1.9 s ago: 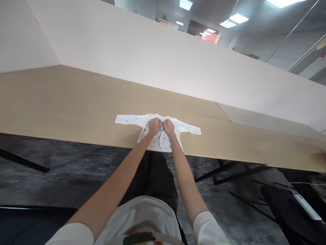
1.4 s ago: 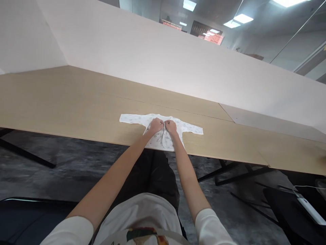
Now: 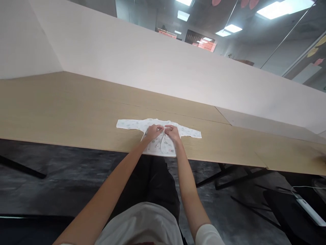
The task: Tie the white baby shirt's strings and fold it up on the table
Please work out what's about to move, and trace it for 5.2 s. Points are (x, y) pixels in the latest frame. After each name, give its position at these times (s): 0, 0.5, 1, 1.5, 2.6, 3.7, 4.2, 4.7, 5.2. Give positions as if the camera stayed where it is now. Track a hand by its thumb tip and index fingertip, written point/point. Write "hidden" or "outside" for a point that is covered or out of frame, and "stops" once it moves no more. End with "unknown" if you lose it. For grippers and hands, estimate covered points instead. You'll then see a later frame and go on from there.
white patterned baby shirt: (161, 139) (161, 139) (161, 138) (161, 140) (162, 138) (162, 137) (162, 138) (161, 137) (164, 113)
left hand: (163, 129)/(164, 130) (162, 130)/(163, 128) (161, 130)/(163, 129) (161, 134)/(161, 137) (164, 137)/(163, 135) (163, 137)/(164, 137) (161, 139)/(165, 137) (143, 122)/(143, 120) (140, 95)/(138, 96)

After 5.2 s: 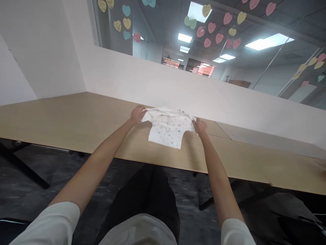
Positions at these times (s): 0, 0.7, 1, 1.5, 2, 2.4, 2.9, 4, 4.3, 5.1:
white patterned baby shirt: (167, 126) (165, 145) (166, 146) (168, 146) (167, 146) (167, 146) (162, 146) (164, 146) stops
right hand: (193, 122)/(196, 123) (196, 156)/(193, 155) (204, 156)/(201, 153) (209, 155)/(208, 152) (210, 151)/(206, 152) (189, 136)/(188, 134) (163, 142)/(161, 137) (179, 148)/(177, 147) stops

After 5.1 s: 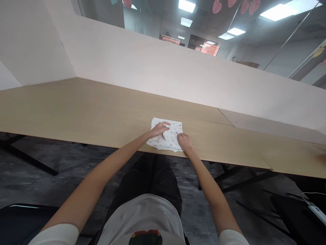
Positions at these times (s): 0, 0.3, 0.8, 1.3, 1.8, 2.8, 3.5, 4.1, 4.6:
left hand: (169, 129)/(170, 125) (175, 136)/(176, 132) (162, 140)/(164, 135) (147, 142)/(150, 143) (149, 140)/(151, 141) (150, 126)/(149, 127) stops
right hand: (180, 138)/(179, 137) (179, 138)/(179, 137) (179, 138)/(178, 137) (187, 147)/(183, 146) (185, 146)/(181, 144) (178, 130)/(177, 129) (178, 129)/(176, 128) stops

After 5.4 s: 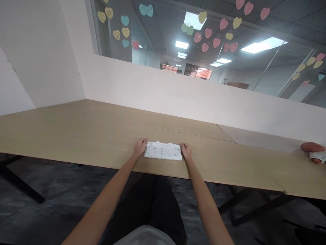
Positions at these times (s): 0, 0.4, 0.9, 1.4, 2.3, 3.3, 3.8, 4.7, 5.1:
white patterned baby shirt: (163, 150) (163, 151) (165, 148) (171, 133) (163, 154) stops
left hand: (147, 139)/(148, 141) (149, 143)/(150, 144) (152, 140)/(151, 141) (151, 110)/(149, 109) (131, 140)/(128, 140) (162, 143)/(162, 144) (163, 143)/(162, 145) (163, 146)/(163, 147) (162, 147)/(163, 147)
right hand: (182, 144)/(179, 145) (179, 146)/(178, 147) (182, 138)/(183, 141) (194, 114)/(197, 116) (198, 152)/(197, 149) (167, 144)/(164, 144) (167, 144)/(165, 144) (168, 145)/(165, 143) (168, 148)/(166, 149)

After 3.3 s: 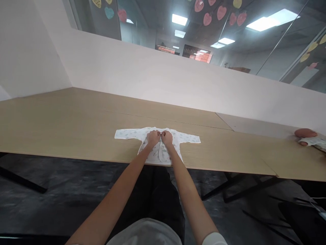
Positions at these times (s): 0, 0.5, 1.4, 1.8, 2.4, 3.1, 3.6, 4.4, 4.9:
left hand: (159, 134)/(159, 134) (160, 134)/(160, 135) (160, 137)/(160, 138) (159, 137)/(160, 137) (160, 139)/(160, 139) (159, 140)/(162, 140) (158, 139)/(162, 139) (158, 140)/(161, 139) (160, 147)/(160, 147)
right hand: (164, 134)/(161, 134) (164, 134)/(162, 134) (165, 135)/(162, 133) (165, 139)/(163, 139) (163, 140)/(162, 140) (162, 139)/(162, 141) (162, 138)/(162, 140) (166, 139)/(165, 140) (163, 148)/(162, 147)

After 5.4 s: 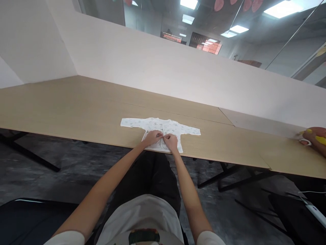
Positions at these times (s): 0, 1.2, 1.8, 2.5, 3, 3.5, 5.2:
left hand: (162, 136)/(163, 138) (159, 135)/(161, 134) (159, 125)/(160, 124) (162, 125)/(164, 124) (162, 125)/(164, 125) (162, 124)/(163, 124) (163, 130)/(164, 129)
right hand: (164, 138)/(163, 138) (172, 134)/(171, 135) (164, 126)/(165, 125) (168, 126)/(165, 124) (168, 126)/(165, 124) (166, 123)/(163, 126) (164, 127)/(163, 131)

